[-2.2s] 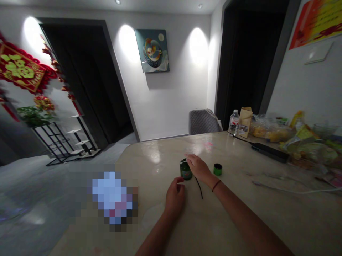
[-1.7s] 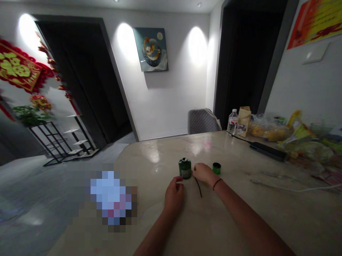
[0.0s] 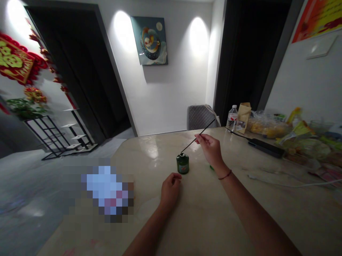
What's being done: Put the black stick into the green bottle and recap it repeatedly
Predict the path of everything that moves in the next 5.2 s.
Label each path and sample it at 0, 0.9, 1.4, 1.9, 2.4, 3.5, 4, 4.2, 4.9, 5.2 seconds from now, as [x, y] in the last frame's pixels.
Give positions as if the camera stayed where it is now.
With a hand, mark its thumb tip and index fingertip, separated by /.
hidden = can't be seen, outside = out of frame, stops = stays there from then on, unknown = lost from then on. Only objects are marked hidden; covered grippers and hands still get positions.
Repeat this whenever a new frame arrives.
thin black stick: [198, 136] [188, 149] [187, 149] [187, 149] [190, 145] stops
left hand: [178, 180]/[181, 179] [177, 180]/[181, 179] [177, 180]/[181, 179] [177, 180]/[180, 179] [177, 180]/[181, 180] [175, 184]/[176, 190] [175, 185]/[177, 191] [176, 185]/[178, 190] [178, 181]/[179, 170] [176, 180]/[175, 181]
right hand: [197, 136]/[195, 138] [187, 149]/[186, 152] [185, 161]/[184, 152] [182, 173]/[184, 162] [187, 170]/[189, 156] [209, 173]/[207, 178] [208, 176]/[207, 182] [207, 176]/[206, 181] [206, 171]/[198, 160] [189, 153]/[191, 147]

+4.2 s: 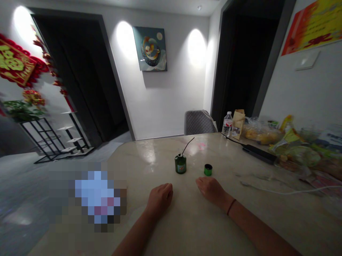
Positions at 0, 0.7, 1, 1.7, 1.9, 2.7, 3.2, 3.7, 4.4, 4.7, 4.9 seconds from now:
green glass bottle: [181, 164] [181, 164] [181, 164] [181, 164] [181, 164] [181, 164] [181, 164] [181, 164] [176, 179] [173, 185] [174, 185]
green bottle cap: [208, 170] [208, 170] [208, 170] [208, 170] [208, 170] [208, 170] [198, 162] [180, 152] [175, 165] [172, 171] [172, 171]
thin black stick: [184, 150] [184, 150] [184, 150] [187, 143] [199, 138] [195, 183] stops
short white stick: hidden hidden hidden [175, 150] [182, 147] [188, 168] [184, 169] stops
left hand: [169, 191]/[171, 197] [171, 187]/[173, 176] [169, 186]/[168, 187] [169, 187]/[168, 187] [169, 187]/[169, 187] [171, 186]/[171, 178] [170, 188]/[173, 185] [170, 189]/[173, 186] [174, 188]/[170, 175] unknown
right hand: [201, 183]/[200, 187] [199, 177]/[192, 166] [183, 159]/[186, 153] [183, 145]/[185, 148] [195, 138]/[196, 141] [197, 178]/[195, 181] [203, 163]/[200, 158] [180, 156]/[182, 154] [175, 178]/[176, 166] [176, 184]/[173, 167] [178, 177]/[175, 164]

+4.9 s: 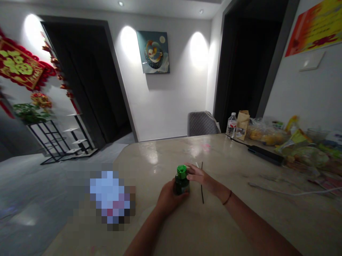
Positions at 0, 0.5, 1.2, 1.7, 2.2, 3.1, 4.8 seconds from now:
green glass bottle: [182, 185] [182, 184] [182, 184] [185, 163] stops
green bottle cap: [182, 171] [182, 171] [182, 171] [184, 152] stops
left hand: [186, 194]/[183, 183] [186, 194]/[182, 181] [186, 194]/[182, 181] [179, 188]/[169, 176] [172, 184]/[173, 182] [175, 184]/[175, 178] [170, 179]/[169, 183]
right hand: [187, 177]/[183, 164] [196, 165]/[191, 160] [189, 175]/[188, 165] [184, 187]/[185, 169] [188, 179]/[188, 169] [201, 172]/[204, 169] unknown

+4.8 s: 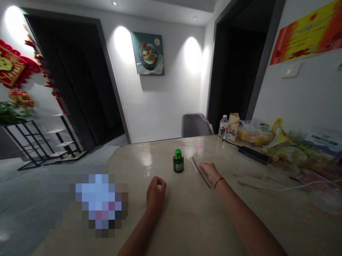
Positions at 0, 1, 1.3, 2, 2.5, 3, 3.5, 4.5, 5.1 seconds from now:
green glass bottle: [178, 164] [178, 164] [178, 164] [178, 164] [178, 164] [178, 164] [178, 165] [175, 182] [177, 181]
green bottle cap: [178, 154] [178, 154] [178, 154] [178, 154] [178, 154] [178, 154] [179, 153] [182, 165] [184, 167]
left hand: [163, 181]/[162, 185] [168, 189]/[164, 195] [168, 189]/[164, 195] [175, 177]/[166, 191] [159, 174]/[164, 198] [167, 179]/[167, 176] [172, 182]/[166, 175] [180, 188]/[173, 173] [179, 188]/[173, 173]

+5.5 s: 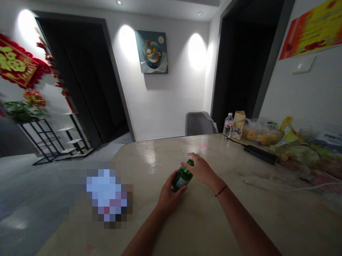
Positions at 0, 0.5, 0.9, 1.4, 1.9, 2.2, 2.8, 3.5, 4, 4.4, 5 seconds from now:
green glass bottle: [182, 178] [182, 179] [182, 179] [182, 179] [182, 180] [182, 179] [181, 178] [181, 177] [187, 170] stops
green bottle cap: [190, 164] [190, 164] [191, 165] [191, 165] [191, 165] [207, 152] [215, 166] stops
left hand: [184, 187]/[178, 171] [185, 186]/[179, 171] [185, 187]/[179, 171] [185, 187]/[179, 172] [185, 187]/[179, 172] [185, 187]/[178, 172] [185, 186]/[178, 171] [184, 185]/[177, 171] [175, 184]/[172, 170] [171, 188]/[173, 175] [173, 182]/[174, 175]
right hand: [183, 164]/[186, 154] [185, 165]/[186, 154] [188, 167]/[186, 156] [187, 164]/[187, 161] [190, 164]/[185, 160] [207, 154]/[206, 149] [213, 168]/[215, 162] [181, 182]/[183, 170] [186, 174]/[187, 160] [193, 170]/[190, 159] [202, 170]/[202, 171]

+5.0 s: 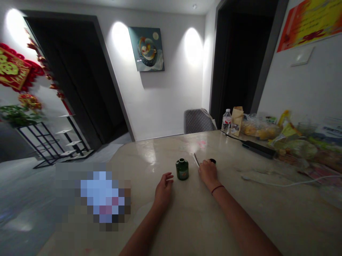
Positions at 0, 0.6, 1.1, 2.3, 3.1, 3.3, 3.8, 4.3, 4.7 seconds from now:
thin black stick: [198, 164] [198, 164] [198, 164] [198, 164] [197, 171] [198, 172] [200, 151] [202, 146] [199, 146]
short white stick: [196, 162] [195, 162] [191, 156] [182, 161] hidden hidden hidden hidden hidden
left hand: [171, 181]/[172, 174] [172, 182]/[176, 177] [173, 182]/[176, 178] [173, 182]/[176, 178] [174, 182]/[175, 178] [174, 182]/[175, 178] [173, 182]/[175, 178] [173, 182]/[176, 181] [173, 182]/[176, 181]
right hand: [200, 167]/[200, 169] [199, 169]/[198, 169] [195, 150]/[195, 146] [186, 164]/[181, 161] [202, 170]/[199, 171] [200, 172]/[200, 171] [201, 147]/[201, 147] [198, 145]/[201, 148] [195, 146]/[197, 148]

